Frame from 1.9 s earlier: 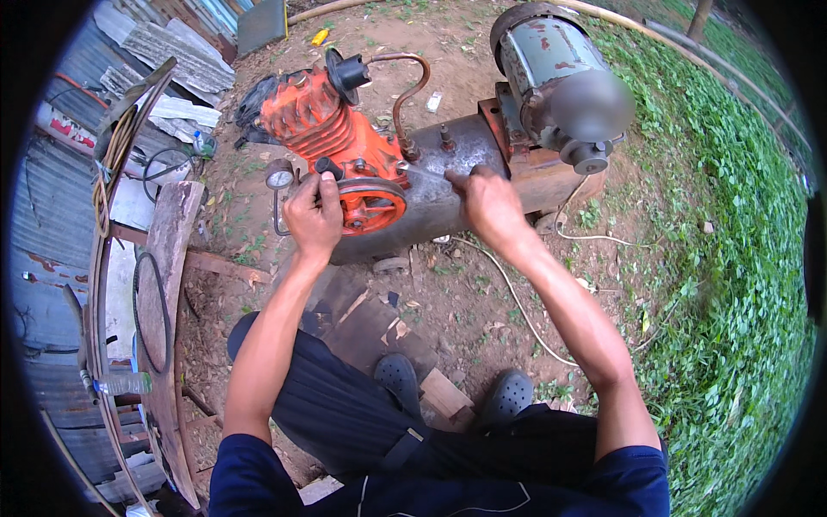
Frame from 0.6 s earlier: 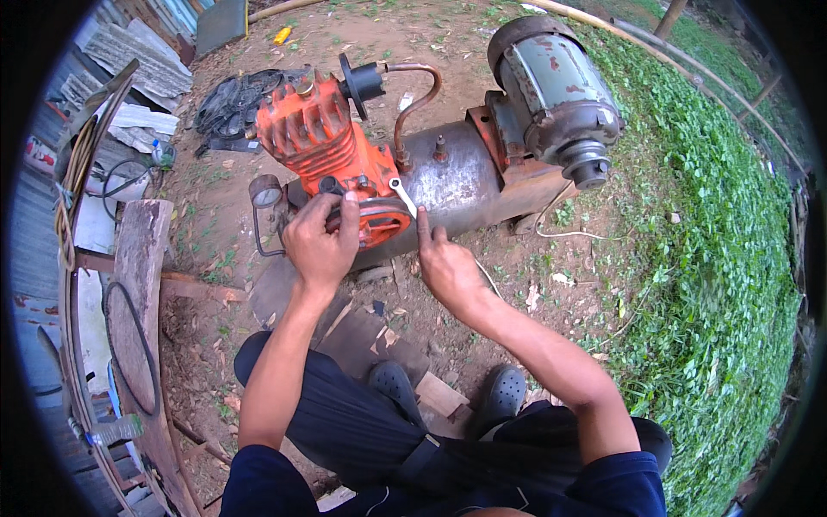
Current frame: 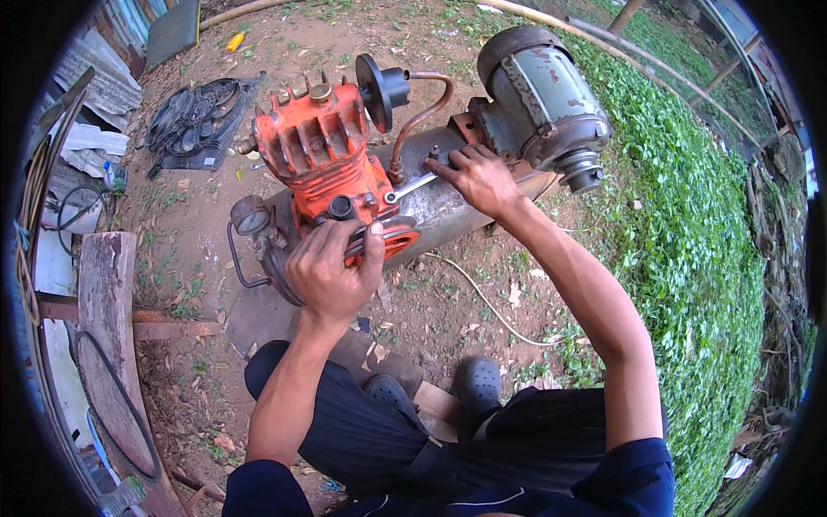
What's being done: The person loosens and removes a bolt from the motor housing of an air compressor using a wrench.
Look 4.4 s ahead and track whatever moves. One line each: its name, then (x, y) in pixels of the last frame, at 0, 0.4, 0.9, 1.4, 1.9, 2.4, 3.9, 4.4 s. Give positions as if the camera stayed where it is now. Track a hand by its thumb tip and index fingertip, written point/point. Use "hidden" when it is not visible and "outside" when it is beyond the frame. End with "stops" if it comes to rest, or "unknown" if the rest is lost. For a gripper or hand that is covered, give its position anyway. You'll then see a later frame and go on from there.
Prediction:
silver ring wrench: (430, 176) (431, 172) (439, 154) (432, 226) (404, 232) (407, 232) (427, 169) (442, 210)
right hand: (456, 177)/(426, 161) (453, 167)/(446, 159) (456, 164)/(456, 150) (453, 239)/(441, 221) (432, 283)/(416, 234) (430, 274)/(414, 233) (454, 156)/(452, 147) (462, 217)/(473, 216)

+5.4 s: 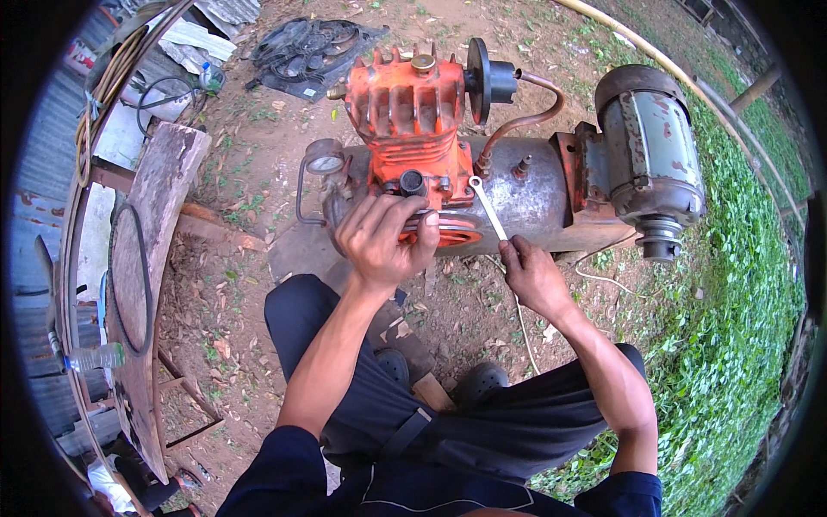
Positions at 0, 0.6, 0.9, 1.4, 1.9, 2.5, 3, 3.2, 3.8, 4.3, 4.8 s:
silver ring wrench: (498, 226) (499, 236) (489, 238) (476, 241) (473, 234) (499, 229) (508, 211) (513, 194) (515, 173) (505, 228) (504, 230)
right hand: (505, 243)/(512, 255) (509, 250)/(517, 262) (494, 258)/(502, 267) (472, 266)/(482, 279) (471, 257)/(478, 279) (502, 245)/(517, 249) (529, 220)/(530, 218) (538, 199)/(535, 196) (534, 179)/(547, 168) (509, 246)/(524, 244) (509, 248)/(522, 248)

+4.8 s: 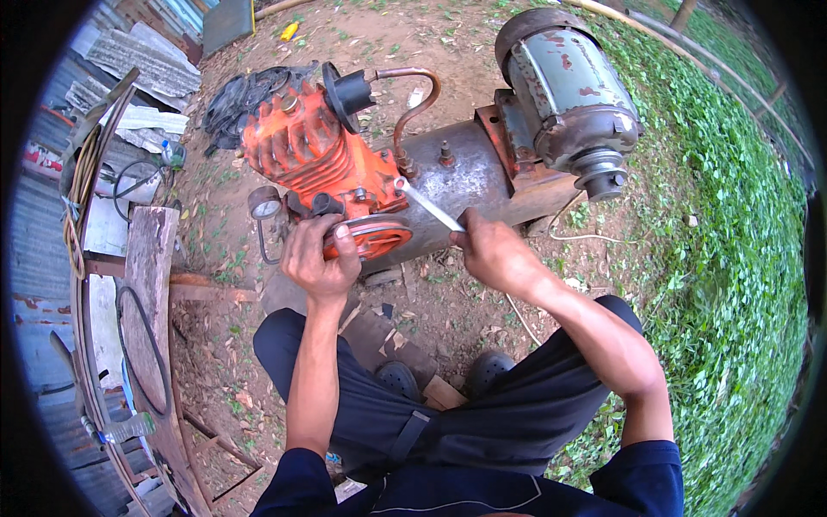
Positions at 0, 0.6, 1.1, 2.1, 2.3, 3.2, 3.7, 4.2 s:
silver ring wrench: (446, 218) (472, 155) (460, 141) (469, 179) (466, 198) (466, 193) (477, 149) (467, 174)
right hand: (454, 234)/(470, 230) (458, 152)/(461, 168) (452, 131)/(447, 149) (456, 175)/(476, 184) (450, 195)/(468, 199) (451, 185)/(462, 197) (493, 137)/(478, 145) (486, 172)/(469, 165)

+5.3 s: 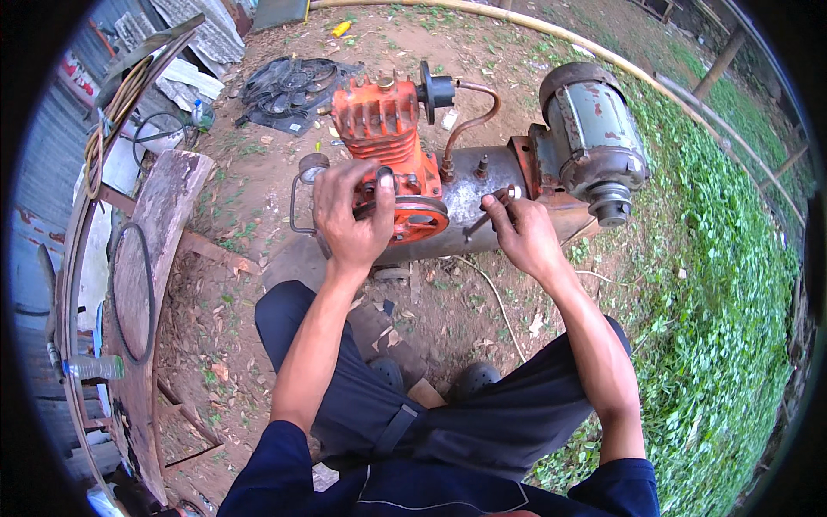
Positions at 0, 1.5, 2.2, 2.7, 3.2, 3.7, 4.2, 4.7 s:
left hand: (387, 176)/(374, 164) (391, 78)/(369, 75) (383, 77)/(370, 69) (354, 34)/(340, 48) (376, 83)/(371, 74) (367, 79)/(362, 72) (382, 77)/(357, 71) (379, 74)/(358, 77)
right hand: (487, 199)/(502, 221) (473, 210)/(498, 228) (475, 210)/(497, 220) (472, 210)/(494, 220) (470, 211)/(492, 219) (477, 201)/(495, 212) (473, 198)/(486, 201) (473, 199)/(483, 196)

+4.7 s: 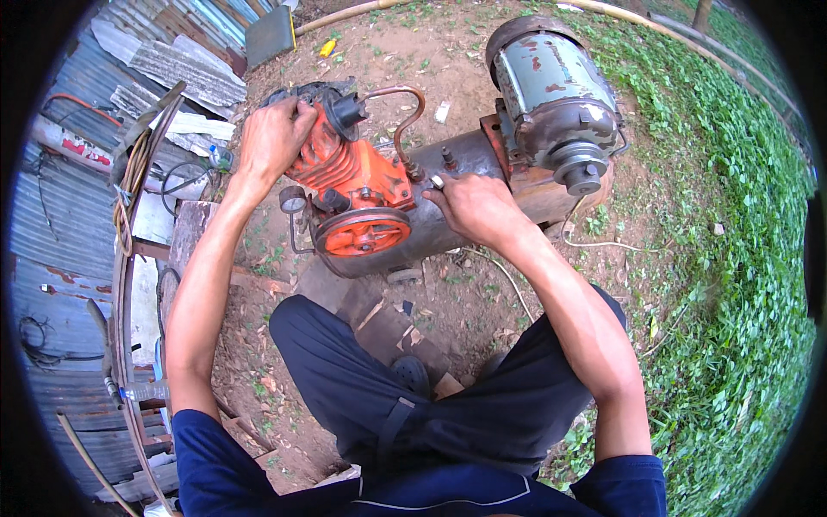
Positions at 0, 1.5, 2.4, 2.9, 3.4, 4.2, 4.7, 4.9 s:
left hand: (307, 108)/(296, 115) (300, 111)/(284, 114) (304, 113)/(295, 108) (306, 105)/(284, 114) (296, 96)/(281, 105) (301, 116)/(292, 110) (295, 126)/(300, 110) (296, 122)/(305, 108)
right hand: (429, 196)/(446, 189) (426, 206)/(446, 200) (426, 204)/(448, 199) (432, 197)/(454, 194) (421, 203)/(440, 197) (431, 210)/(453, 202) stops

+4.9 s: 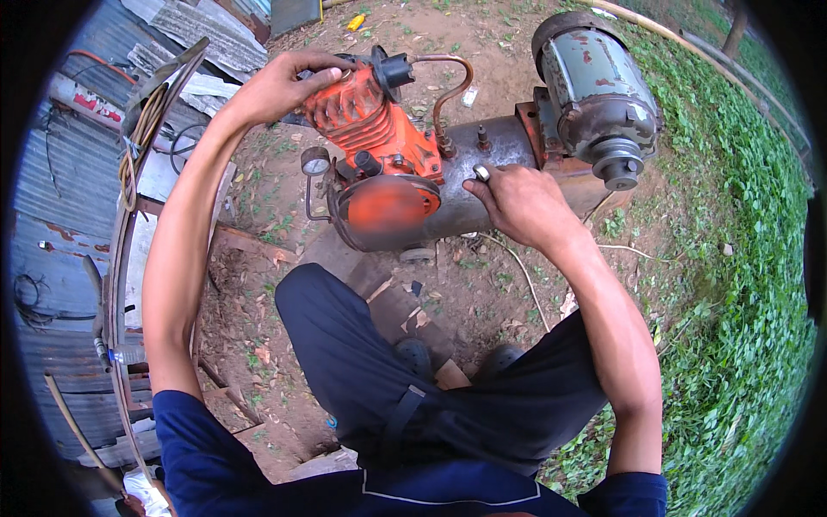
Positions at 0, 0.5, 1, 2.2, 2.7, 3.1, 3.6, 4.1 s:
left hand: (341, 76)/(351, 65) (356, 76)/(351, 61) (360, 75)/(341, 62) (350, 70)/(335, 63) (349, 67)/(352, 50) (350, 86)/(369, 60) (351, 82)/(344, 67) (318, 47)/(342, 29)
right hand: (473, 185)/(496, 186) (470, 194)/(498, 196) (463, 177)/(489, 182) (463, 184)/(480, 177) (466, 182)/(489, 185) (464, 186)/(487, 189) (465, 185)/(489, 185) (473, 176)/(496, 178)

